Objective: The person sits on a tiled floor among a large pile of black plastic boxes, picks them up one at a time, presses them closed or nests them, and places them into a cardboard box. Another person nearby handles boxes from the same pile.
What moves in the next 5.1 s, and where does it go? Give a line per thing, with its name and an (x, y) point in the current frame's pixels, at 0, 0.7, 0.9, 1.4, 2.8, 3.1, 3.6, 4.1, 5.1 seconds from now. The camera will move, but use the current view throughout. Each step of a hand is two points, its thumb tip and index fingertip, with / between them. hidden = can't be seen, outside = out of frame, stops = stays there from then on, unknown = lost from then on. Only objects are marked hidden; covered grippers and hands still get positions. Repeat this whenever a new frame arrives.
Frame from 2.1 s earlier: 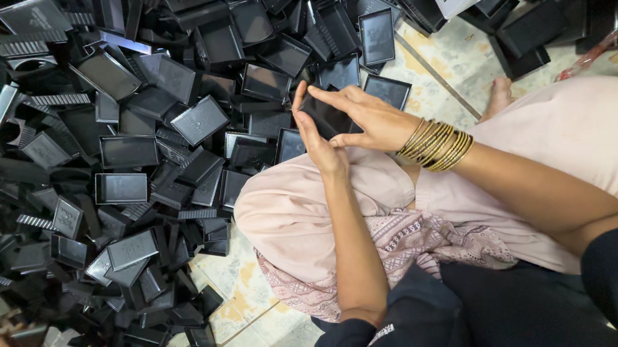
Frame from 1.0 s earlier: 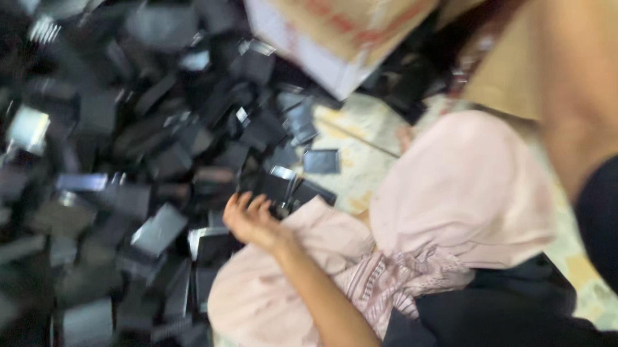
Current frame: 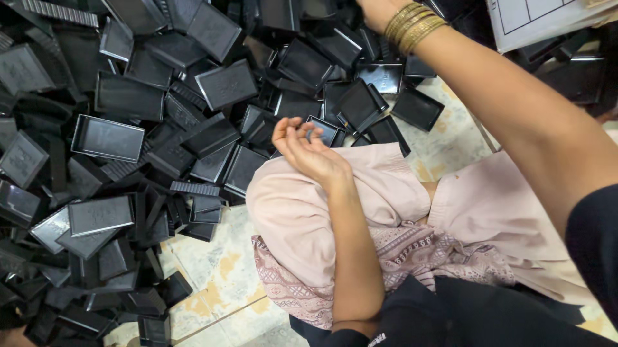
black plastic box half: hidden (358, 106) (371, 95) (386, 80) (384, 88) (380, 87) (351, 116) (333, 115) (354, 147)
black plastic box lid: hidden hidden hidden hidden hidden hidden hidden (364, 89) (354, 143)
left hand: (292, 126)/(289, 118) (315, 109)/(309, 101) (318, 104)/(313, 98) (295, 122)/(293, 111) (315, 112)/(314, 102) (320, 110)/(319, 100) (316, 106)/(313, 84) (307, 110)/(308, 85) (307, 124)/(327, 134)

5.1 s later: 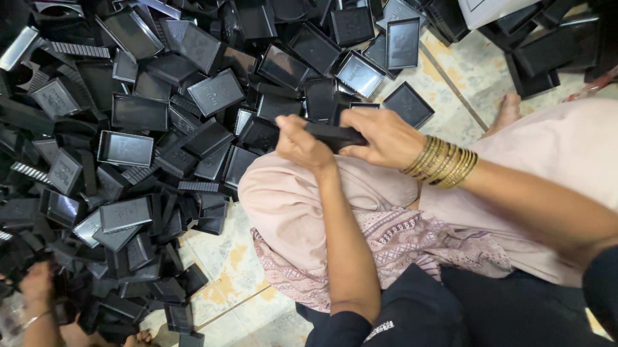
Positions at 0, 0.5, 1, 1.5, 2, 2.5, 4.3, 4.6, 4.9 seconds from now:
black plastic box lid with logo: hidden hidden (290, 2) (361, 75) (360, 95) (360, 84) hidden hidden hidden
left hand: (284, 120)/(309, 128) (265, 137)/(283, 111) (285, 111)/(292, 100) (314, 90)/(340, 63) (336, 95)/(339, 66) (321, 91)/(327, 64) (326, 320)/(441, 301) (168, 233)/(180, 178) (242, 136)/(244, 112)
right hand: (347, 153)/(351, 129) outside (298, 22)/outside (380, 76)/(371, 67) (366, 110)/(378, 74) (366, 112)/(364, 52) (314, 95)/(315, 78) (195, 219)/(196, 202) (323, 56)/(321, 67)

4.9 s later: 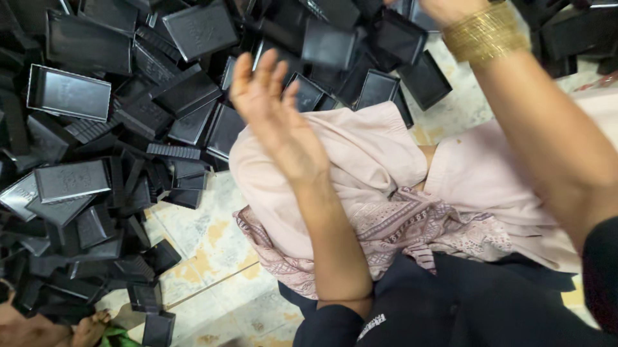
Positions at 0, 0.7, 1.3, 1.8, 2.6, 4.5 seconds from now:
black plastic box: hidden (410, 33) (374, 60) (366, 68) (363, 68) hidden
left hand: (248, 93)/(247, 61) (362, 44)/(336, 31) (328, 50)/(340, 22) (327, 55)/(334, 22) (324, 58)/(328, 23) (296, 75)/(302, 62)
right hand: outside/(347, 15) (406, 65)/(421, 16) (376, 94)/(390, 60) (366, 94)/(367, 28) (361, 105)/(360, 28) outside

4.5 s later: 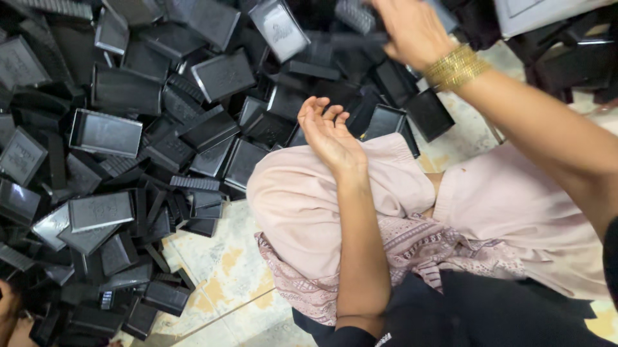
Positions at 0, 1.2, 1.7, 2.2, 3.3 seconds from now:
black plastic box half: hidden (349, 127) (341, 103) (376, 105) (374, 105)
black plastic box lid: hidden (434, 121) (380, 128) (398, 124) (381, 102)
left hand: (309, 113)/(314, 101) (313, 97)/(335, 95) (311, 98)/(317, 76) (349, 90)/(372, 69) (344, 98)/(353, 64)
right hand: (389, 42)/(380, 19) (428, 120)/(427, 88) (390, 150)/(387, 108) (409, 100)/(408, 79) (381, 134)/(380, 71)

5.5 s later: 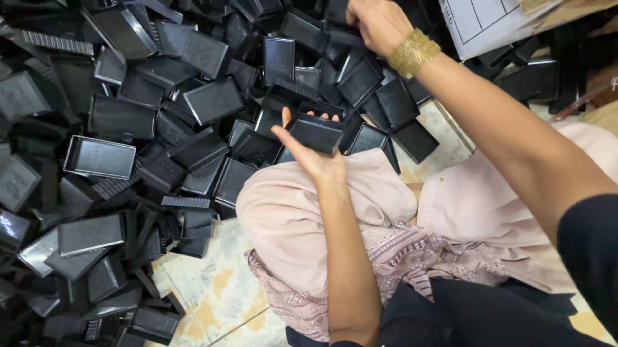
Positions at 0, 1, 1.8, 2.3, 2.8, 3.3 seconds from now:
black plastic box half: (315, 133) (345, 125) (344, 151) hidden hidden hidden
black plastic box lid: hidden (362, 112) (346, 149) hidden hidden hidden
left hand: (272, 129)/(285, 108) (316, 112)/(332, 87) (302, 121)/(317, 140) (276, 135)/(296, 108) (290, 123)/(298, 112) (311, 115)/(317, 109)

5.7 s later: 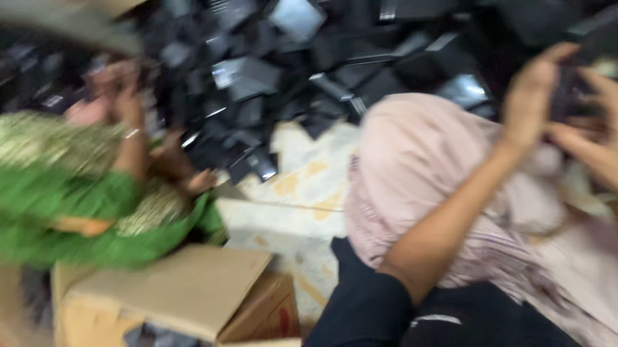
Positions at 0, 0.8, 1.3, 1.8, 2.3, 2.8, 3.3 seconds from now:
black ribbed plastic box: (568, 93) (542, 115) (512, 122) hidden hidden hidden hidden
black ribbed plastic box half: hidden hidden hidden (560, 88) (549, 82) (523, 70) (537, 89)
black plastic box lid: hidden hidden hidden hidden hidden outside (599, 73)
left hand: (553, 59)/(575, 51) (507, 71)/(514, 61) (455, 73)/(484, 99) (460, 75)/(494, 66) (551, 118)/(577, 59) (524, 84)/(526, 38) (523, 66)/(547, 40)
right hand: (545, 140)/(578, 81) (544, 138)/(564, 105) (522, 148)/(541, 124) outside outside outside (553, 116)/(614, 51)

